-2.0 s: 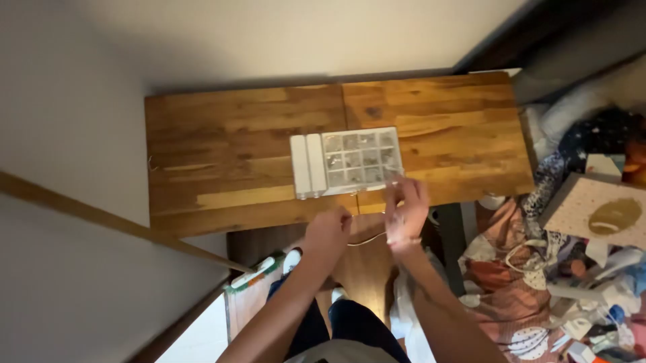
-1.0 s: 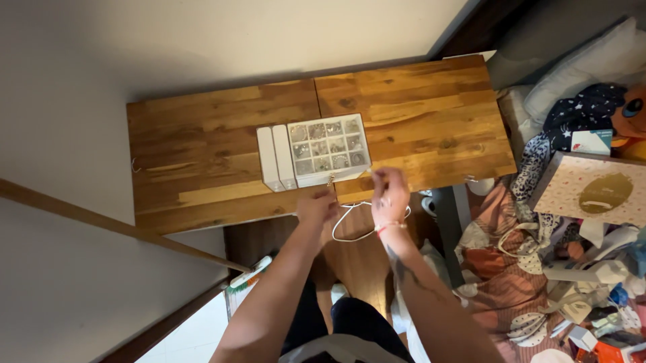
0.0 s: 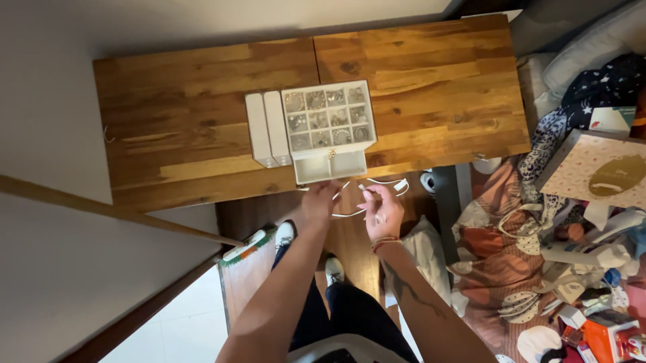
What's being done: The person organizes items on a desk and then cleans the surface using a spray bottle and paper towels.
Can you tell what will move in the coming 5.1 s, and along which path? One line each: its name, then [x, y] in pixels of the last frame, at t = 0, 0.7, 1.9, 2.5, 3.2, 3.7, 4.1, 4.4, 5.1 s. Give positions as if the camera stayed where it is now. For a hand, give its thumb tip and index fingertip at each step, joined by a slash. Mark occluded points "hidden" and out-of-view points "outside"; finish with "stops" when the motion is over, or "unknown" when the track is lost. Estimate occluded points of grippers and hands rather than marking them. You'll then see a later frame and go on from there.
left hand: [333, 182]/[333, 182] [337, 191]/[336, 192] [328, 168]/[329, 168] [329, 167]/[330, 168] [335, 190]/[335, 190] [337, 195]/[337, 195] [337, 183]/[336, 184] [336, 165]/[335, 168] [280, 184]/[236, 151]
right hand: [366, 191]/[368, 190] [343, 176]/[343, 172] [368, 149]/[374, 145] [356, 120]/[360, 116] [358, 183]/[363, 180] [361, 174]/[362, 170] [368, 177]/[372, 170] [359, 178]/[366, 172] [363, 181]/[391, 140]

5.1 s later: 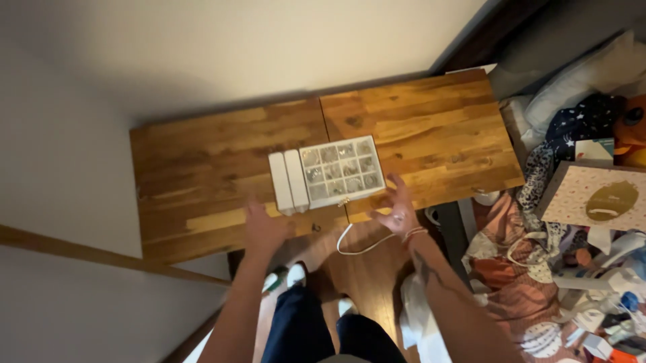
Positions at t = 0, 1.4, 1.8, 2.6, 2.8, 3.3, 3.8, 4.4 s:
white jewelry box: [326, 174] [336, 172] [340, 175] [450, 205] [502, 254] outside outside outside
left hand: [294, 220]/[253, 192] [304, 209]/[315, 150] [305, 208]/[318, 148] [394, 205]/[447, 167] [435, 237]/[505, 214] outside outside outside
right hand: [369, 213]/[391, 175] [375, 193]/[336, 144] [376, 196]/[338, 147] [456, 243]/[468, 179] [497, 297]/[525, 234] outside outside outside

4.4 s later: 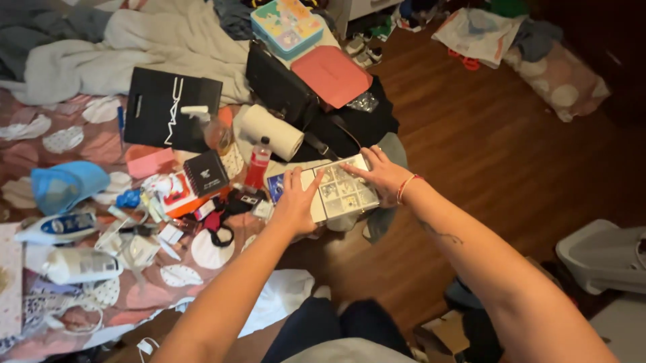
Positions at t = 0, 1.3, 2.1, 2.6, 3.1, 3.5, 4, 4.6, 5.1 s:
white jewelry box: [338, 191] [363, 115] [360, 115] [358, 118] [355, 114] [382, 140] stops
red drink bottle: [257, 166] [257, 166] [257, 166] [257, 166] [257, 166] [257, 166] [282, 167] [291, 174] [277, 131]
black bottle cap: [265, 141] [265, 141] [265, 141] [265, 141] [265, 141] [265, 141] [293, 147] hidden hidden
left hand: [316, 225]/[322, 168] [354, 161]/[341, 118] [355, 161]/[340, 116] [350, 159]/[339, 113] [354, 159]/[335, 114] [352, 156]/[324, 121] [312, 182]/[285, 170] [306, 176]/[279, 176] [296, 129]/[264, 129]
right hand: [384, 203]/[340, 166] [396, 125]/[352, 106] [396, 130]/[354, 107] [390, 126]/[351, 113] [390, 134]/[350, 108] [345, 121]/[332, 102] [304, 146]/[298, 138] [284, 156]/[286, 154] [255, 94]/[283, 93]

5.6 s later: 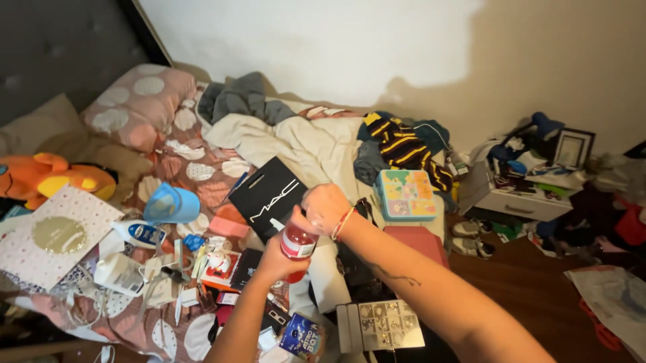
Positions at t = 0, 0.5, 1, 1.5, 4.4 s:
red drink bottle: [298, 242] [283, 241] [289, 240] [291, 244] [380, 331]
black bottle cap: hidden hidden [299, 220] [304, 220] [314, 191]
left hand: [310, 258]/[304, 235] [297, 255]/[280, 233] [301, 260]/[288, 231] [303, 261]/[289, 233] outside
right hand: [294, 212]/[316, 214] [284, 216]/[312, 227] [301, 235]/[293, 212] [296, 232]/[301, 213] [316, 198]/[316, 186]

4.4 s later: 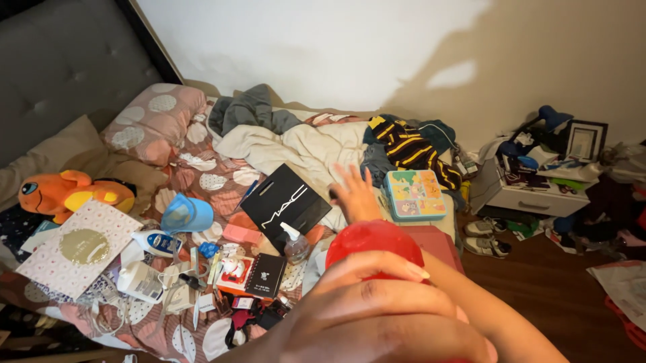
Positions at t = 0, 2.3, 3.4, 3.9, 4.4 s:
red drink bottle: [373, 257] [349, 172] [350, 176] [348, 273] [348, 308]
black bottle cap: [333, 194] hidden hidden [334, 207] [346, 236]
left hand: [407, 334]/[441, 302] [427, 269]/[467, 273] [413, 264]/[447, 251] unknown
right hand: [334, 199]/[334, 188] [399, 211]/[463, 234] [400, 222]/[450, 234] [336, 214]/[332, 203] [346, 240]/[342, 228]

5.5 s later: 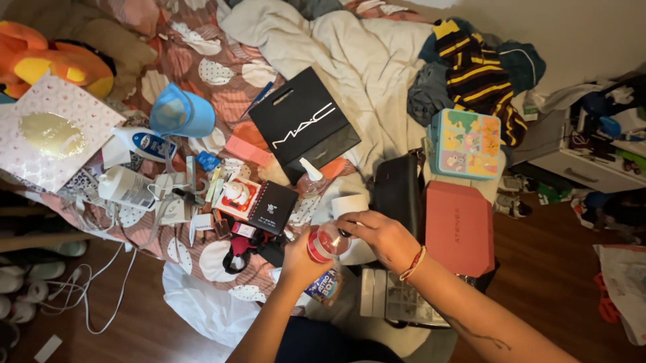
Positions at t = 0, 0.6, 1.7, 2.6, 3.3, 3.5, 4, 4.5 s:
red drink bottle: [326, 243] [323, 250] [316, 255] [306, 239] [306, 240] stops
black bottle cap: [345, 231] [341, 237] hidden [310, 239] [307, 243] [301, 242] stops
paper towel roll: [351, 214] [351, 214] [351, 214] [350, 220] [357, 221] [356, 223] [366, 242] [366, 248]
left hand: [332, 256]/[319, 229] [326, 270]/[322, 240] [322, 269]/[311, 244] [316, 237]/[303, 226] [314, 249]/[289, 236] [324, 272]/[306, 267] [328, 272]/[334, 272] [342, 250]/[349, 237]
right hand: [363, 237]/[340, 224] [342, 250]/[344, 234] [340, 253]/[334, 238] [332, 237]/[347, 230] [343, 236]/[374, 216] [348, 237]/[377, 214] [382, 237]/[375, 217] [398, 240]/[389, 218]

